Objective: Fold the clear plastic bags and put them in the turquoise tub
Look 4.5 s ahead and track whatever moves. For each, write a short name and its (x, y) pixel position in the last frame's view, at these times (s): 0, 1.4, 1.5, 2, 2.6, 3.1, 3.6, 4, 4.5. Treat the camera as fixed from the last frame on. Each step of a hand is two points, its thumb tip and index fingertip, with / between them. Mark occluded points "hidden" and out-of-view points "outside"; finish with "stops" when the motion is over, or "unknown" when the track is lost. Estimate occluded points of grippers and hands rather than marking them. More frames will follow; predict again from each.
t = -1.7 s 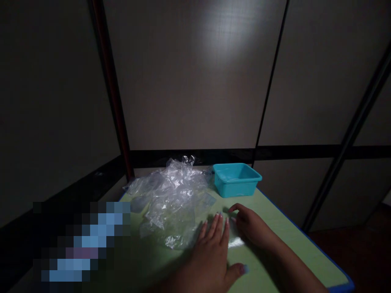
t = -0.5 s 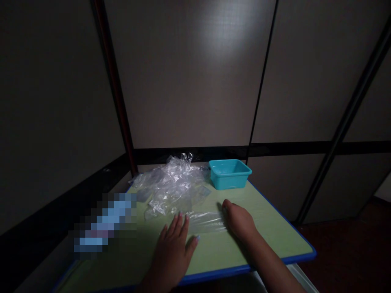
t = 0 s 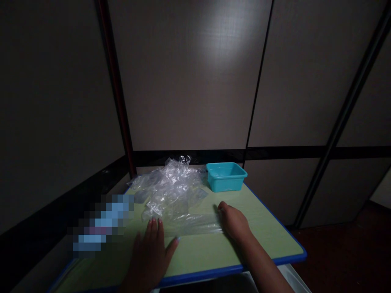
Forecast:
clear plastic bag: (188, 224) (202, 223) (201, 223) (200, 226) (199, 226) (195, 226) (198, 222) (196, 224) (197, 225)
left hand: (175, 242)/(162, 222) (220, 265)/(217, 229) (220, 263)/(217, 229) (195, 268)/(195, 233) (173, 269)/(174, 237) (161, 264)/(166, 235) (196, 209)/(196, 206) (211, 243)/(211, 217) (192, 243)/(193, 220)
right hand: (226, 213)/(221, 209) (220, 228)/(218, 212) (219, 227)/(218, 211) (219, 228)/(218, 211) (219, 229)/(219, 212) (211, 228)/(214, 210) (205, 233)/(205, 216) (209, 240)/(206, 217) (205, 235)/(205, 216)

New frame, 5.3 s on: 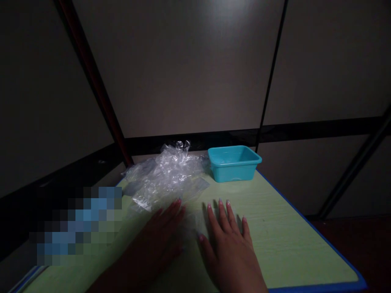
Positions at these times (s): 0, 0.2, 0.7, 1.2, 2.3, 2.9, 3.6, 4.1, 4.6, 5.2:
clear plastic bag: (192, 225) (192, 225) (190, 227) (191, 229) (193, 232) (191, 231) stops
left hand: (177, 244)/(184, 213) (175, 253)/(185, 222) (149, 246)/(154, 219) (166, 219)/(164, 215) (162, 227)/(168, 230) (154, 241)/(171, 229) (156, 244)/(168, 231) (152, 240)/(163, 229) (180, 268)/(184, 223) (166, 273)/(173, 231)
right hand: (202, 235)/(207, 206) (197, 242)/(200, 213) (199, 253)/(201, 221) (202, 248)/(205, 215) unknown

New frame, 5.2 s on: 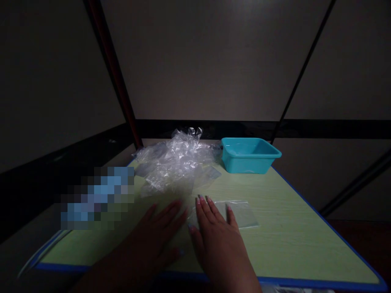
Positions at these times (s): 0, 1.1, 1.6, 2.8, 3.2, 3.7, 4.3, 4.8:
left hand: (182, 250)/(188, 213) (171, 205)/(170, 206) (189, 237)/(194, 204) (201, 257)/(210, 216) (201, 255)/(213, 221) (200, 254)/(213, 222) stops
right hand: (192, 225)/(196, 200) (190, 227)/(196, 200) (199, 225)/(201, 196) (244, 217)/(252, 221) (243, 212)/(246, 210) (229, 211)/(242, 188) (205, 238)/(204, 215) (216, 223)/(229, 205)

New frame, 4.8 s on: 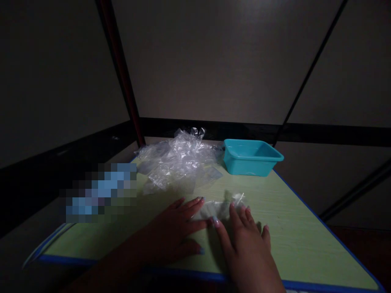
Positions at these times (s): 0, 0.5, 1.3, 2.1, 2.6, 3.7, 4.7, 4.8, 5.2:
clear plastic bag: (209, 212) (211, 214) (212, 215) (213, 213) (213, 214) (197, 209) stops
left hand: (200, 255)/(211, 223) (201, 254)/(214, 225) (202, 254)/(215, 224) (202, 254)/(214, 217) (185, 238)/(195, 207) (184, 257)/(196, 216) (178, 236)/(193, 213) (174, 228)/(189, 209) (170, 221)/(178, 192)
right hand: (217, 223)/(230, 206) (223, 227)/(227, 205) (238, 233)/(237, 207) (246, 231)/(250, 208) (260, 225)/(262, 207) (212, 228)/(213, 190) (181, 239)/(179, 203) (182, 239)/(180, 204) (181, 245)/(178, 207)

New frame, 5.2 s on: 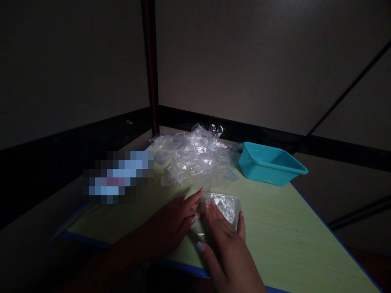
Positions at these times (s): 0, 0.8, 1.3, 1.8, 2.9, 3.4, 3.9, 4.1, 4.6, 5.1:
left hand: (194, 218)/(204, 191) (193, 216)/(204, 198) (196, 213)/(204, 192) (195, 213)/(202, 190) (196, 208)/(206, 210) (195, 202)/(207, 204) (194, 203)/(206, 206) (194, 203)/(205, 206) (196, 215)/(205, 207) (192, 206)/(200, 205)
right hand: (204, 244)/(202, 206) (199, 260)/(188, 220) (223, 258)/(210, 237) (204, 259)/(197, 222) (207, 281)/(209, 236) (214, 275)/(217, 236) (206, 258)/(217, 227) (219, 256)/(230, 229) (228, 254)/(230, 232) (225, 255)/(230, 232)

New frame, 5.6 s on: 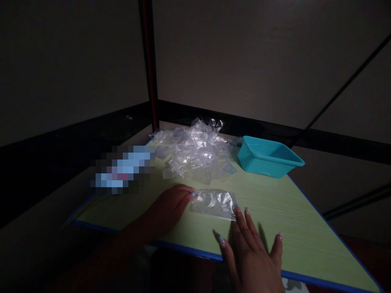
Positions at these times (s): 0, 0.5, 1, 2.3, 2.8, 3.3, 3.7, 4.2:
left hand: (191, 194)/(198, 197) (191, 195)/(198, 197) (218, 242)/(226, 209) (229, 247)/(227, 205) (232, 255)/(227, 205) (231, 248)/(227, 205) stops
right hand: (223, 241)/(228, 217) (223, 242)/(228, 218) (223, 242)/(228, 218) (230, 249)/(232, 225) (228, 242)/(225, 216) (230, 242)/(230, 216) stops

